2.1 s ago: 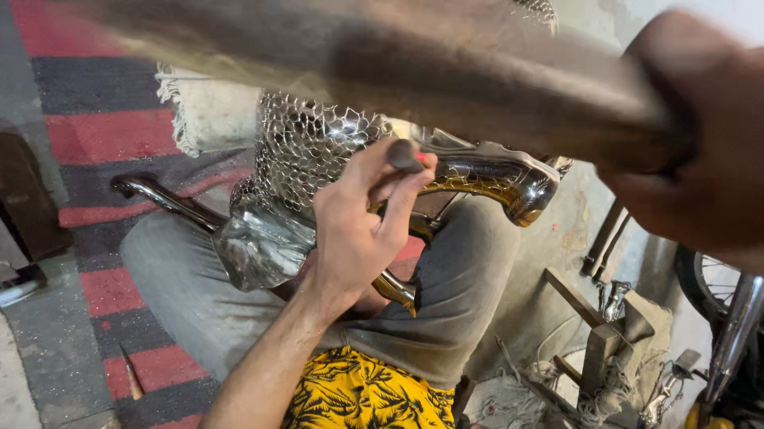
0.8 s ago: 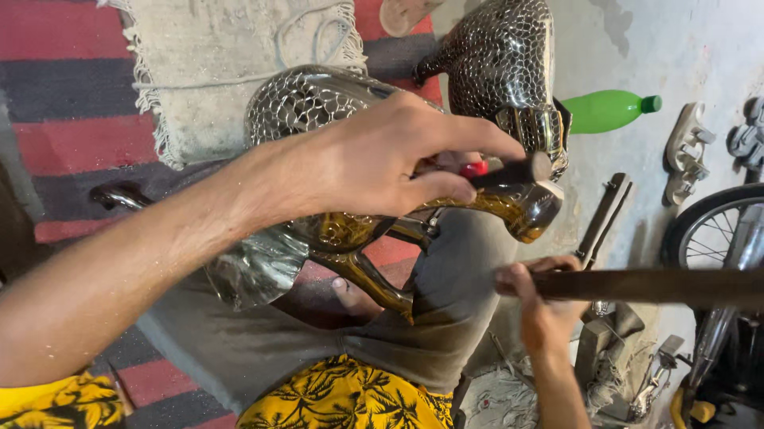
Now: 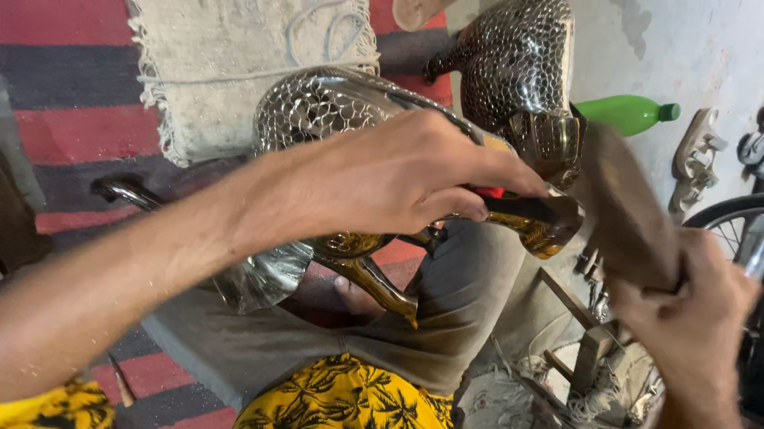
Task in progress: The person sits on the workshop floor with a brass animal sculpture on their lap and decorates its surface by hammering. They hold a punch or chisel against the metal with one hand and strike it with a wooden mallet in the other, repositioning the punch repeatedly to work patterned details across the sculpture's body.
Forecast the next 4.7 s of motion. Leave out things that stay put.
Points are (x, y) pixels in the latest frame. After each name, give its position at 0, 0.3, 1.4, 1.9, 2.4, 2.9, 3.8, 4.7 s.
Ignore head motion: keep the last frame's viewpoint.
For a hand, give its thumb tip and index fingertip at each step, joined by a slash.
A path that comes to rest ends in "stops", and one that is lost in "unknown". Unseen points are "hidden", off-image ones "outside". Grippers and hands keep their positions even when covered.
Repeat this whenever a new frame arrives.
wooden bat-shaped mallet: (627, 209) (640, 106) (505, 58) (473, 80) (463, 94) outside (535, 173) (688, 212)
metal punch with red band: (516, 200) (507, 173) (421, 174) (399, 161) (409, 159) (435, 163) (458, 198) (517, 183)
left hand: (501, 220)/(536, 184) (476, 201)/(514, 147) (430, 198)/(424, 156) (420, 185)/(393, 150) (423, 183)/(406, 147) (433, 189)/(434, 146) (453, 209)/(486, 173) (483, 208)/(533, 160)
right hand: (624, 259)/(645, 248) (651, 217)/(672, 203) (634, 151)/(646, 121) (620, 119)/(614, 83) (601, 109)/(588, 67) (663, 122)/(686, 96) (634, 235)/(665, 204) (579, 238)/(592, 234)

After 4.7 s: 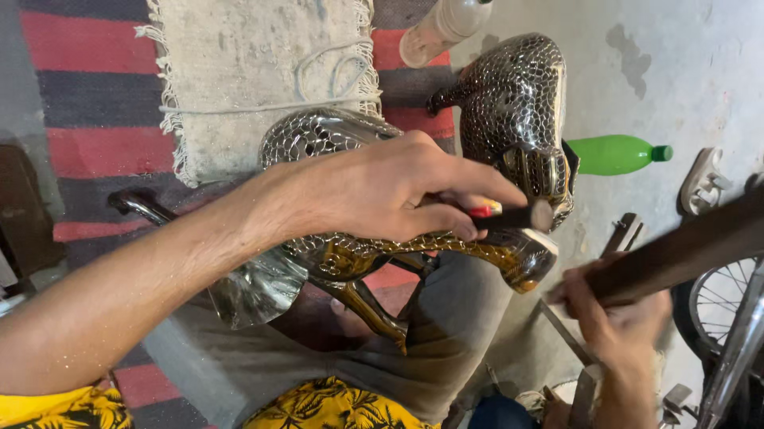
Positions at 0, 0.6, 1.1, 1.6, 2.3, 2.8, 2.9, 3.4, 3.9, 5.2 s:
wooden bat-shaped mallet: (680, 253) (710, 217) (487, 129) (390, 33) (391, 6) (369, 30) (418, 91) (444, 47) (534, 114) (476, 111)
metal punch with red band: (504, 218) (484, 204) (440, 187) (388, 172) (373, 164) (376, 168) (381, 166) (409, 172) (435, 193) (391, 175)
left hand: (471, 240)/(519, 197) (466, 227)/(503, 181) (427, 207)/(444, 158) (391, 195)/(390, 150) (386, 187)/(366, 151) (391, 191)/(379, 157) (392, 191)/(379, 151) (409, 199)/(411, 153) (418, 210)/(437, 176) (394, 201)/(391, 156)
right hand: (573, 272)/(587, 270) (639, 216)/(648, 225) (582, 172)/(592, 138) (542, 131)/(536, 78) (536, 107)/(535, 53) (542, 114)/(506, 63) (534, 109)/(498, 41) (557, 147)/(546, 95) (574, 197)/(597, 170) (573, 159)/(579, 108)

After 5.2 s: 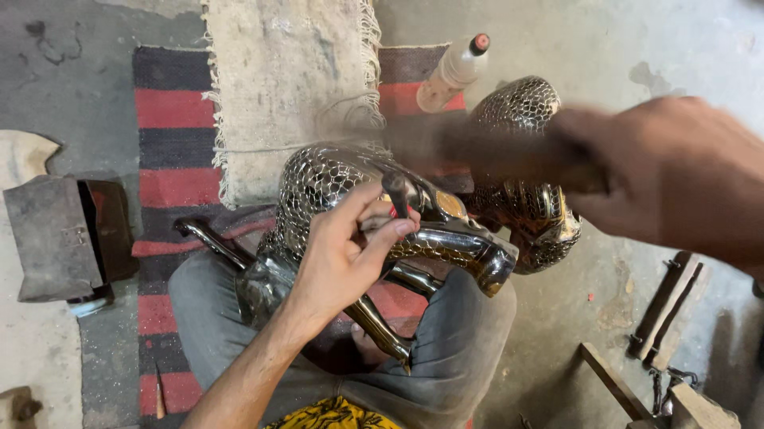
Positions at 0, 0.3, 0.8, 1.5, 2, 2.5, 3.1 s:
wooden bat-shaped mallet: (477, 145) (582, 82) (570, 115) (492, 152) (570, 65) (516, 181) (729, 123)
metal punch with red band: (400, 203) (428, 202) (447, 214) (423, 198) (418, 193) (455, 219) (480, 222)
left hand: (402, 226)/(400, 186) (426, 223)/(430, 181) (428, 234)/(442, 189) (426, 220)/(427, 174) (424, 217)/(420, 178) (439, 236)/(456, 194) (457, 241)/(486, 201)
right hand: (574, 186)/(574, 138) (596, 191)/(618, 168) (627, 198)/(649, 180) (591, 193)/(590, 154) (568, 163)/(576, 122) (603, 223)/(614, 190) (638, 232)/(667, 225)

